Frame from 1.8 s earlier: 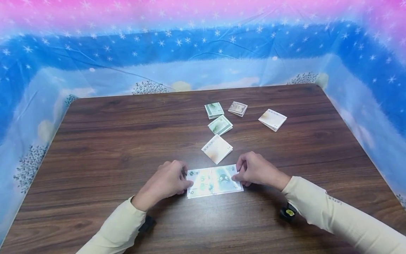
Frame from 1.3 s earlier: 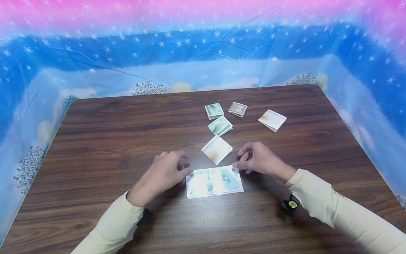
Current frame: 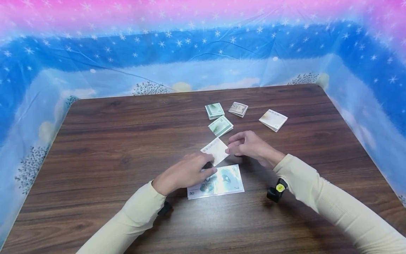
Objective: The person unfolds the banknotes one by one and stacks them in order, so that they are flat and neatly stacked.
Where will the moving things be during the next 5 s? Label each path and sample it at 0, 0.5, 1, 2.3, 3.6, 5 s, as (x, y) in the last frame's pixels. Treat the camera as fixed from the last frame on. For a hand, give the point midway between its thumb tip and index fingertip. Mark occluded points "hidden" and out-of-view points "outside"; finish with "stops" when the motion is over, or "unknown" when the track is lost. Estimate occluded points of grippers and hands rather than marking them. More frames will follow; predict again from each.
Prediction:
left hand: (209, 168) (206, 167) (207, 165) (207, 160) (207, 151) (188, 151)
right hand: (223, 146) (219, 147) (218, 146) (212, 146) (206, 146) (228, 149)

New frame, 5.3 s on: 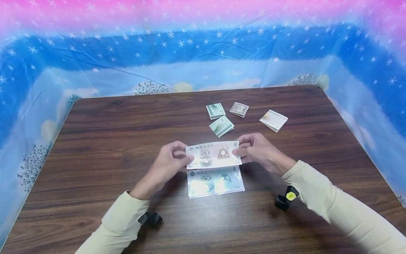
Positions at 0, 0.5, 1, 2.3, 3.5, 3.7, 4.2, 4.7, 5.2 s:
pale pink 20 banknote: (214, 155) (215, 166) (215, 177) (214, 181) stops
pale pink 20 banknote: (273, 121) (273, 121) (273, 121) (273, 121) (271, 123) (268, 126) (263, 128) (256, 131) (246, 140)
left hand: (189, 154) (189, 166) (190, 176) (188, 161) (187, 157) (187, 157) (188, 157) (191, 157) (195, 157)
right hand: (229, 150) (229, 159) (229, 170) (253, 138) (271, 126) (269, 126) (265, 124) (259, 126) (249, 133)

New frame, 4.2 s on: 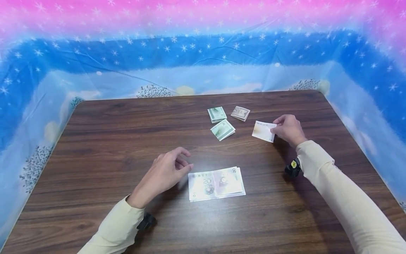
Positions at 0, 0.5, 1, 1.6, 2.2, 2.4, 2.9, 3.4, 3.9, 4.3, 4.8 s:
pale pink 20 banknote: (265, 131) (258, 134) (247, 144) (223, 156) (213, 157) (211, 155) (211, 157) (211, 157) (214, 160) (215, 165) (216, 179)
left hand: (189, 160) (192, 159) (197, 160) (208, 161) (210, 158) (211, 157) (209, 156) (200, 153) (193, 155) (191, 162) (192, 175)
right hand: (266, 128) (260, 129) (250, 137) (226, 147) (212, 148) (209, 149) (207, 149) (213, 149) (225, 150) (229, 156) (229, 168)

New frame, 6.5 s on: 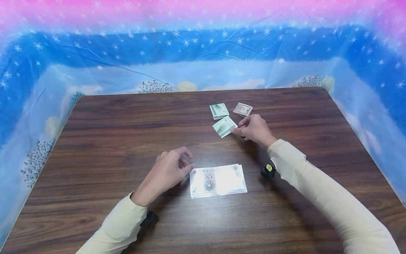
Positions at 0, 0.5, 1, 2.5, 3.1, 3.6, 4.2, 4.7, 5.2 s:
green 2 banknote: (225, 127) (223, 128) (220, 133) (214, 151) (212, 151) (216, 156) (216, 172) (217, 178) (216, 179)
left hand: (190, 161) (191, 161) (191, 161) (212, 145) (209, 148) (199, 151) (197, 166) (197, 172) (197, 173)
right hand: (230, 129) (224, 128) (221, 133) (210, 151) (209, 154) (224, 153) (229, 168) (230, 174) (231, 171)

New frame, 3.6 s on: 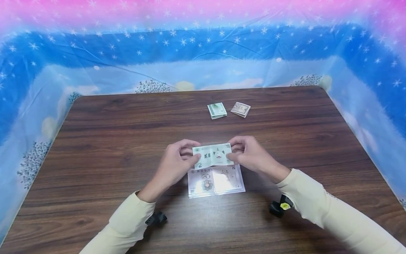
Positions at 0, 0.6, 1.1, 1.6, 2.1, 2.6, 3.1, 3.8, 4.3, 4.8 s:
green 2 banknote: (213, 156) (214, 172) (215, 178) stops
green 2 banknote: (217, 110) (217, 110) (217, 110) (217, 110) (217, 110) (217, 110) (217, 110) (209, 120) (209, 126) (212, 146)
left hand: (197, 151) (195, 166) (195, 172) (195, 173) (195, 164) (195, 162) (195, 163) (195, 163) (194, 160) (201, 153)
right hand: (222, 152) (227, 167) (228, 173) (229, 171) (226, 148) (221, 121) (216, 118) (214, 121) (212, 123) (214, 139)

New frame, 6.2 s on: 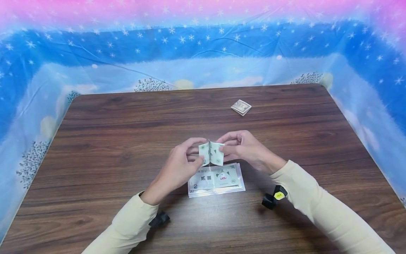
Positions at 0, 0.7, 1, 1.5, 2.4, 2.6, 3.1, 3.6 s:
green 2 banknote: (211, 154) (214, 166) (214, 173) (213, 178) stops
left hand: (202, 149) (196, 161) (196, 167) (195, 172) (195, 164) stops
right hand: (214, 147) (227, 158) (226, 165) (226, 169) (238, 131) (241, 121) (242, 109) (239, 111)

